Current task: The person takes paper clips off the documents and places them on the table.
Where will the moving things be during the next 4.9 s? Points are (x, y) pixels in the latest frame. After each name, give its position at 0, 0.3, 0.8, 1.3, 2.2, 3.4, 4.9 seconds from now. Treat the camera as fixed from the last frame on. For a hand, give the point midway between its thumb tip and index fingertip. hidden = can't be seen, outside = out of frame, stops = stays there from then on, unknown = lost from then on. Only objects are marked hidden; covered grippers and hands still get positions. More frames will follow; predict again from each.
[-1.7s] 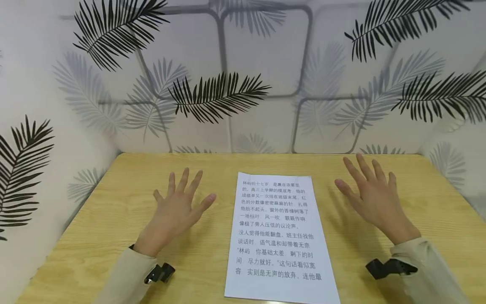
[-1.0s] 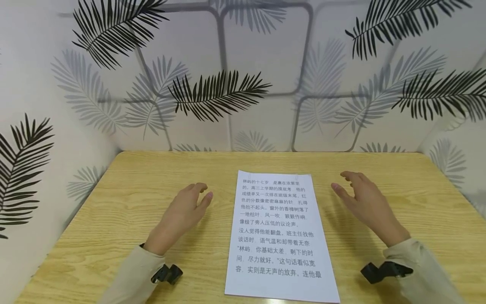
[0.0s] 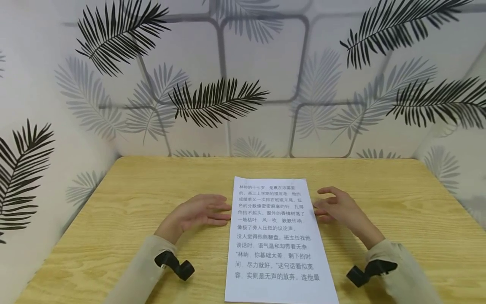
small metal paper clip: hidden hidden hidden hidden (295, 160) (306, 153) (309, 154)
left hand: (228, 198) (231, 202) (236, 204) (238, 204) (236, 193) (233, 187) (235, 186)
right hand: (311, 194) (309, 196) (302, 204) (304, 199) (310, 191) (321, 167) (239, 153)

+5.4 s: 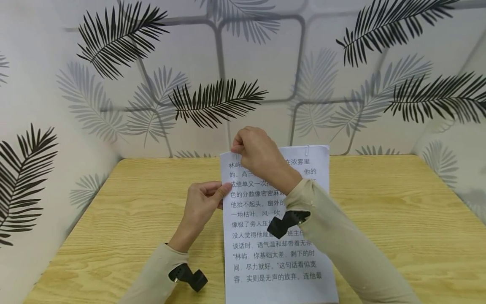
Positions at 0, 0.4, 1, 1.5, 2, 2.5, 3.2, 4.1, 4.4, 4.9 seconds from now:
printed white paper documents: (278, 223) (276, 222) (273, 222) (270, 223) (268, 225) (267, 224) (266, 222) stops
small metal paper clip: (236, 155) (235, 155) (234, 153) (233, 152) (239, 147) (249, 142) (328, 135) (351, 159) (351, 164) (349, 175)
left hand: (235, 184) (233, 183) (231, 182) (230, 181) (229, 182) (227, 182) (226, 181) stops
right hand: (238, 152) (238, 152) (241, 151) (239, 149) (240, 143) (249, 137) (321, 130) (344, 153) (344, 158) (341, 168)

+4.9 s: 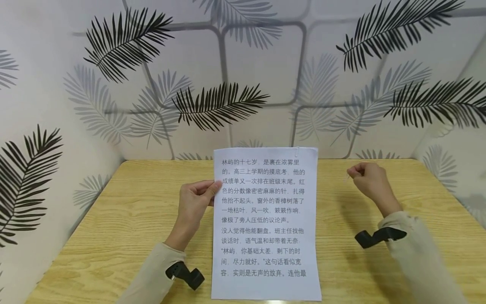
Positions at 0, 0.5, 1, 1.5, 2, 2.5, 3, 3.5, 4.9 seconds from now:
printed white paper documents: (265, 222) (265, 222) (267, 222) (268, 223) (268, 223) (267, 223) (268, 223) (267, 222) (275, 220)
small metal paper clip: (349, 177) (346, 189) (343, 196) stops
right hand: (342, 171) (338, 182) (338, 190) (338, 191) (331, 164) (315, 140) (299, 145) (296, 147) (305, 144)

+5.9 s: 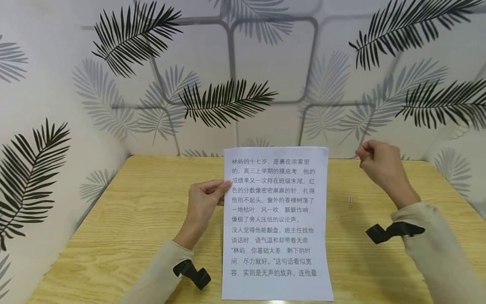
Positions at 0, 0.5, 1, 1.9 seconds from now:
small metal paper clip: (356, 158) (360, 192) (358, 195) (355, 200)
right hand: (351, 154) (353, 183) unknown

